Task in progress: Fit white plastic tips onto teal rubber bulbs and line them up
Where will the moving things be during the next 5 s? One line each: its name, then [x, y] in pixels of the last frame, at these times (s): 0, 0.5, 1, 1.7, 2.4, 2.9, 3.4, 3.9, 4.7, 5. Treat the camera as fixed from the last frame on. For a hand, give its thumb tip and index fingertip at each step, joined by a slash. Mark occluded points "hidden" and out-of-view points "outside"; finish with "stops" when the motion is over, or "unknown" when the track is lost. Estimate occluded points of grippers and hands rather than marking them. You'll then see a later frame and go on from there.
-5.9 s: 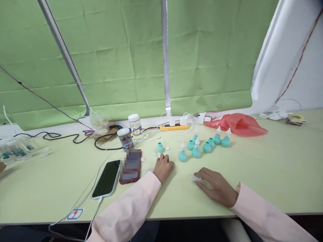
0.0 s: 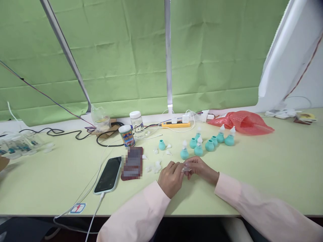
teal rubber bulb: [162, 146] [161, 146] [168, 163] [170, 168] [172, 170] [173, 174] [175, 168] [181, 170] [186, 168] [187, 168]
clear plastic connector: [186, 169] [182, 161] [183, 161] [182, 167] [181, 169] [180, 174] [183, 161] [185, 161] [176, 164] [176, 162]
white plastic tip: [155, 151] [155, 151] [155, 151] [155, 151] [155, 151] [155, 151] [155, 151] [155, 151] [166, 152] [170, 158]
left hand: [183, 174]/[185, 167] [162, 145]/[159, 144] [170, 165]/[172, 159] [179, 172]/[177, 170] [180, 174]/[178, 167] [180, 179]/[178, 170] [182, 171]/[178, 159] [164, 167]/[158, 160] [168, 155]/[169, 154] [170, 157]/[170, 157]
right hand: [185, 165]/[183, 171] [186, 161]/[182, 158] [186, 161]/[184, 161] [185, 171]/[182, 165] [183, 170]/[180, 170] [184, 170]/[183, 179] [178, 167]/[179, 164] [182, 168]/[184, 165] [180, 170]/[177, 166] [181, 169]/[179, 163]

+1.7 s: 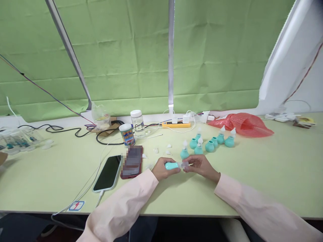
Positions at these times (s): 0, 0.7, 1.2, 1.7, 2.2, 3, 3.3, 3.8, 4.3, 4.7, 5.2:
teal rubber bulb: [172, 166] [173, 168] [174, 172] [176, 167] [183, 169] [187, 167] [188, 167] [189, 169] [190, 169] [191, 167] [201, 162]
clear plastic connector: [184, 165] [183, 167] [182, 172] [185, 160] [187, 160] [177, 163] [177, 161] [179, 162] [180, 165] [180, 163] [193, 158]
white plastic tip: [155, 151] [155, 151] [155, 151] [155, 151] [155, 151] [168, 151] [172, 156] [175, 159] [176, 162] [176, 161] [187, 156]
left hand: [181, 170]/[178, 168] [181, 172]/[179, 166] [181, 177]/[179, 168] [183, 170]/[180, 158] [165, 165]/[159, 158] [170, 153]/[170, 153] [172, 156]/[171, 156] [173, 156]/[173, 159] [174, 161]/[175, 161] [175, 159]/[175, 160] [164, 149]/[165, 149]
right hand: [186, 170]/[183, 164] [185, 168]/[181, 168] [186, 169]/[184, 178] [180, 166]/[180, 163] [183, 166]/[186, 164] [181, 168]/[178, 164] [182, 168]/[181, 162] [183, 169]/[181, 163] [183, 170]/[182, 167] [183, 168]/[183, 167] [195, 165]/[194, 162]

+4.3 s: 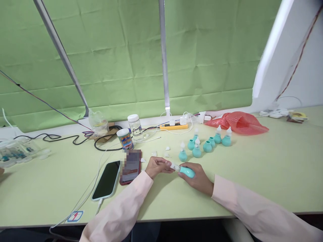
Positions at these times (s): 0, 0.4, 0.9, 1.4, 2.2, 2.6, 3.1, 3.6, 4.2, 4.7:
teal rubber bulb: [187, 172] [188, 170] [198, 164] [222, 149] [219, 150] stops
clear plastic connector: [177, 168] [177, 166] [189, 161] [220, 141] stops
white plastic tip: [173, 166] [173, 164] [184, 159] [217, 137] [221, 138] stops
clear plastic connector: hidden hidden hidden hidden hidden hidden hidden [160, 155] [170, 162] [169, 163]
left hand: [171, 164]/[172, 165] [172, 162]/[172, 163] [160, 153]/[162, 153] [159, 163]/[157, 160] [159, 157]/[158, 158] [167, 159]/[168, 162] [160, 153]/[159, 146] [164, 157]/[163, 152] [171, 160]/[175, 164] [170, 158]/[171, 169]
right hand: [180, 174]/[179, 170] [180, 171]/[180, 170] [192, 167]/[191, 164] [219, 144]/[220, 142] [221, 143]/[227, 136] [179, 164]/[174, 157] [172, 170]/[170, 170] [174, 167]/[172, 169] [174, 165]/[172, 165] [176, 164]/[173, 164]

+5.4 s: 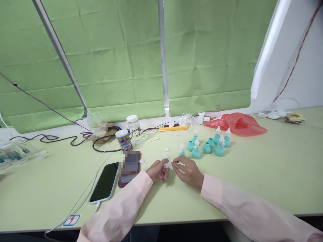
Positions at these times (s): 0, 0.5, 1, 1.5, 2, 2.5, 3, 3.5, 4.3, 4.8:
teal rubber bulb: [190, 146] [190, 146] [190, 146] [190, 146] [190, 146] [189, 145] [162, 160] [166, 170] [166, 171] [168, 172]
clear plastic connector: [168, 165] [168, 166] [172, 168] [173, 168] [176, 180] [178, 184] [180, 162] [177, 169] [174, 170] [175, 171]
left hand: [169, 160]/[169, 171] [170, 161]/[169, 172] [173, 163]/[169, 174] [173, 163]/[169, 174] [174, 141]/[175, 140] [190, 144]/[189, 140] [168, 157]/[171, 157] [174, 175]/[173, 172] [174, 175]/[172, 171] [176, 174]/[174, 170]
right hand: [176, 167]/[171, 166] [174, 165]/[175, 160] [173, 170]/[172, 167] [173, 169]/[171, 168] [178, 183]/[173, 180] [182, 184]/[175, 184] [181, 162]/[178, 162] [178, 173]/[175, 168] [175, 168]/[177, 176] [174, 168]/[178, 177]

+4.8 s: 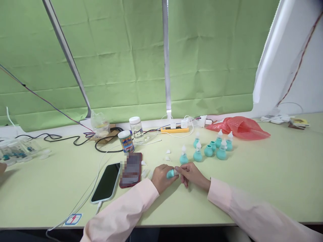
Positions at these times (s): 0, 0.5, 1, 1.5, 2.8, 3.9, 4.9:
teal rubber bulb: [171, 173] [168, 170] [182, 170] [188, 170] [188, 172] [193, 181] [176, 151]
clear plastic connector: [177, 173] [177, 165] [185, 160] [181, 163] [180, 169] [181, 172] [176, 145]
white plastic tip: [167, 158] [168, 157] [169, 156] [170, 155] [175, 166] [178, 171] [176, 141]
left hand: [178, 176]/[176, 171] [177, 172]/[171, 160] [167, 160]/[173, 153] [173, 154]/[173, 154] [176, 169]/[177, 165] [178, 168]/[181, 168] [178, 145]/[175, 142]
right hand: [176, 169]/[180, 179] [177, 170]/[178, 170] [184, 164]/[183, 162] [181, 168]/[178, 163] [182, 172]/[178, 166] [181, 173]/[180, 178] [183, 168]/[180, 166]

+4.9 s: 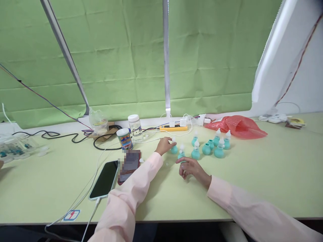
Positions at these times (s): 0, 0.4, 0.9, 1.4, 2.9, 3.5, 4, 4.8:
clear plastic connector: hidden [154, 170] [154, 170] [156, 170] [177, 165] [176, 167] stops
small white plastic insert: hidden hidden hidden [157, 150] [173, 163] [173, 163] [174, 165] [175, 168]
left hand: [176, 143]/[173, 141] [162, 159]/[162, 155] [158, 155]/[158, 155] [157, 150]/[158, 150] [173, 167]/[172, 164] [173, 167]/[170, 165] [174, 167]/[176, 165] [176, 169]/[178, 168]
right hand: [181, 166]/[177, 164] [188, 162]/[187, 158] [171, 179]/[165, 171] [158, 175]/[154, 172] [176, 164]/[179, 174] [175, 167]/[179, 176] stops

